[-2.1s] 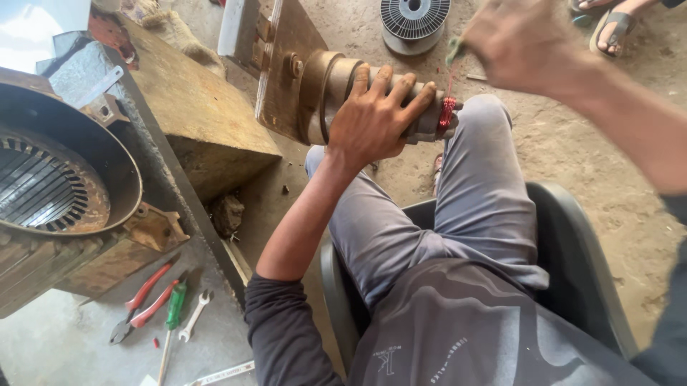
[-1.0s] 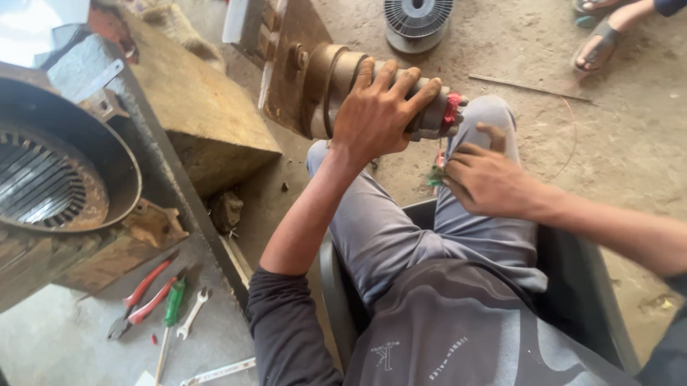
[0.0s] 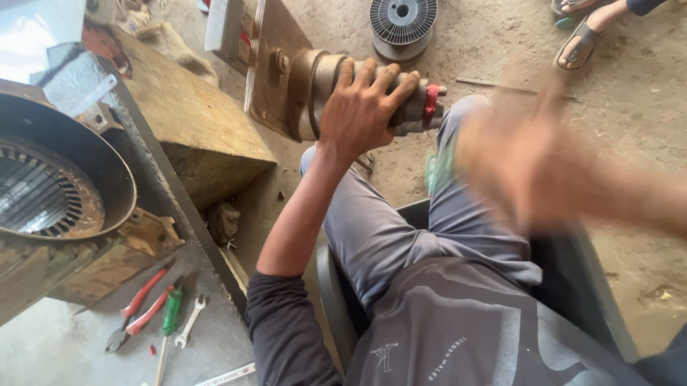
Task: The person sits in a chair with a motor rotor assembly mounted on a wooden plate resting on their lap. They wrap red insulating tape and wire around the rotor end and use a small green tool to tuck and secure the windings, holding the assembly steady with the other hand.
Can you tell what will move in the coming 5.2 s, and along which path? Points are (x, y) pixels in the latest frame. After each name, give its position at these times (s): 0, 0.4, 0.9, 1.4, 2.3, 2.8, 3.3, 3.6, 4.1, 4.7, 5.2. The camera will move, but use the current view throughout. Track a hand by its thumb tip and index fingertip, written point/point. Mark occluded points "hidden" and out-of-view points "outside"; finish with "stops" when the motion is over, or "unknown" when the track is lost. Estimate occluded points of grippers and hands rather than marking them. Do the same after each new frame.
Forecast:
stepped cylindrical winding form on a plate: (324, 93) (323, 93) (322, 96) (320, 94) (329, 91) (327, 91) (328, 93) (339, 94) (337, 92) stops
small green wire guide: (438, 169) (431, 142) (424, 110) (409, 118) (420, 135) (406, 202) (416, 155) (425, 60) (405, 163) (403, 193) (408, 176)
red enamelled copper wire: (430, 102) (432, 101) (432, 88) (432, 91) (432, 96) (431, 94) (433, 103) (437, 112) (425, 98) stops
left hand: (389, 117)/(416, 73) (391, 121)/(413, 72) (385, 115)/(411, 69) (421, 131)/(404, 68) (407, 129)/(408, 68) (401, 129)/(402, 65) (401, 135)/(405, 72) (401, 138)/(413, 77) (407, 124)/(408, 67) (405, 117)/(404, 65) (400, 126)/(402, 71)
right hand: (472, 167)/(476, 162) (436, 120)/(437, 114) (451, 116)/(451, 112) (421, 82)/(423, 86) (449, 129)/(446, 128) (427, 195)/(426, 192) (429, 154)/(426, 151) (449, 75)/(454, 72) (438, 156)/(436, 148) (424, 197)/(424, 188) (418, 180)/(420, 174)

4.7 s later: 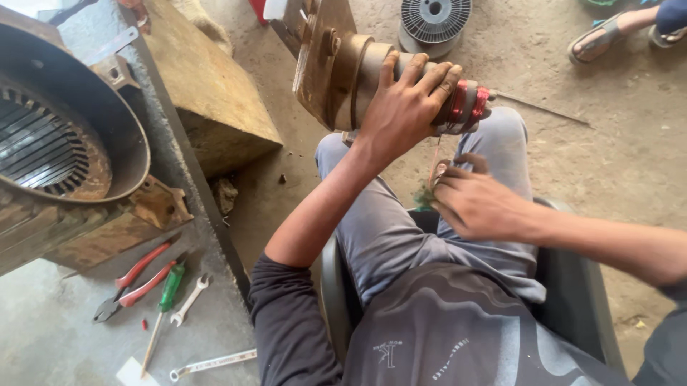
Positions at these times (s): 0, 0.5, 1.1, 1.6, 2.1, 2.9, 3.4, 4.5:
small green wire guide: (425, 198) (428, 181) (432, 183) (437, 156) (437, 168) (437, 193) (431, 187) hidden
red enamelled copper wire: (464, 104) (461, 106) (462, 106) (461, 111) (463, 119) (469, 118) (467, 110) (461, 108)
left hand: (442, 122)/(454, 67) (435, 130)/(450, 73) (436, 123)/(449, 73) (436, 135)/(452, 79) (441, 141)/(458, 89) (443, 134)/(461, 87) (439, 131)/(458, 80) (435, 125)/(455, 76)
right hand: (446, 205)/(448, 197) (438, 187)/(441, 181) (445, 188)/(444, 181) (441, 158)/(446, 154) (460, 126)/(458, 117) (469, 187)/(471, 183) (451, 189)/(450, 180) (446, 137)/(442, 123)

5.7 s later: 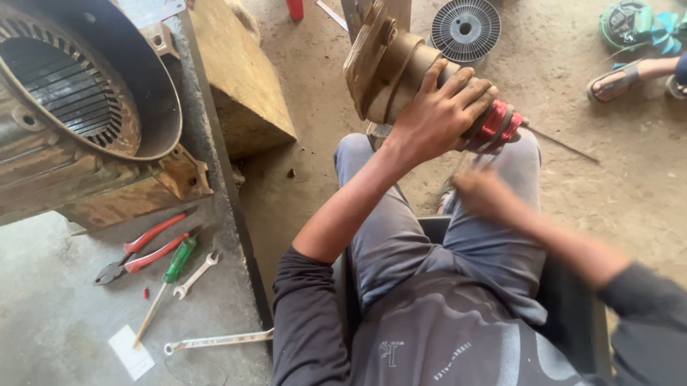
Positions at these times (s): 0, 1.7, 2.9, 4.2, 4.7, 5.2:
small green wire guide: (448, 188) (445, 190) (435, 200) (530, 96) (508, 120) (493, 161)
right hand: (463, 182)/(460, 179) (457, 187)/(456, 183) (452, 207)/(453, 203) (532, 112)/(534, 112) (529, 137)/(530, 132) (514, 162)/(515, 154)

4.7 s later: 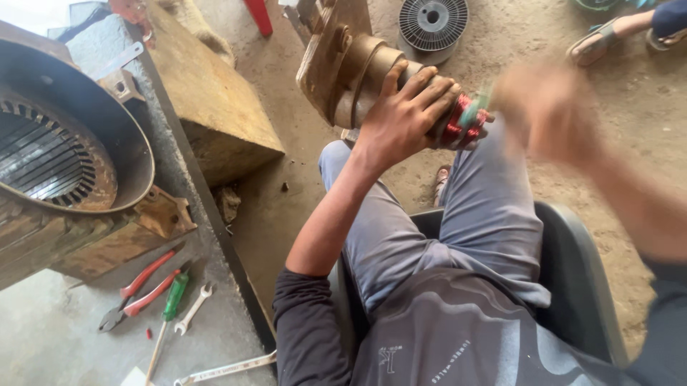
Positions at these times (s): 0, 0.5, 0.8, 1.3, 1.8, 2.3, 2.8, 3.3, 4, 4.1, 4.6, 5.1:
stepped cylindrical winding form on a plate: (379, 85) (375, 85) (378, 86) (393, 93) (374, 95) (384, 83) (380, 87) (380, 86) (381, 87) (383, 83) (391, 95) (391, 97)
small green wire guide: (472, 110) (464, 153) (432, 159) (436, 161) (440, 164) (445, 167) (434, 185) (437, 158) (433, 163) (432, 185) (480, 80) (442, 173)
red enamelled copper wire: (459, 119) (458, 116) (461, 117) (458, 117) (456, 116) (470, 110) (461, 118) (459, 114) (461, 116) (462, 114) (470, 122) (474, 113)
left hand: (438, 137)/(454, 87) (434, 132)/(451, 86) (430, 134)/(451, 87) (453, 135)/(466, 95) (431, 138)/(451, 93) (440, 130)/(460, 79) (436, 134)/(456, 88) (436, 133)/(458, 86) (437, 133)/(457, 87) (437, 132)/(458, 83) (448, 143)/(470, 96) (440, 152)/(456, 79)
right hand: (495, 124)/(495, 120) (485, 151)/(484, 143) (438, 155)/(426, 146) unknown

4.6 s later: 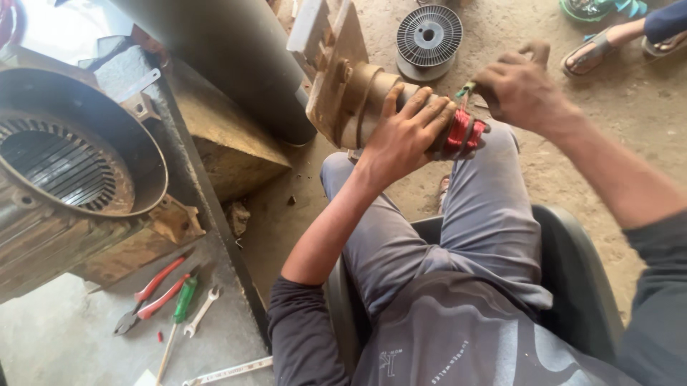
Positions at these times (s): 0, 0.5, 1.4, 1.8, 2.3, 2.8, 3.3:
small green wire guide: (466, 90) (436, 178) (438, 174) (439, 172) (417, 215) (411, 186) hidden
left hand: (436, 149)/(453, 103) (430, 157)/(438, 89) (423, 147)/(421, 98) (420, 149)/(425, 101) (425, 143)/(432, 98) (415, 142)/(418, 94) (420, 150)/(420, 102)
right hand: (480, 87)/(483, 87) (446, 181)/(450, 180) (437, 120)/(431, 111) (470, 169)/(463, 167) (431, 224)/(435, 219) (417, 190)/(417, 185) (426, 132)/(424, 129)

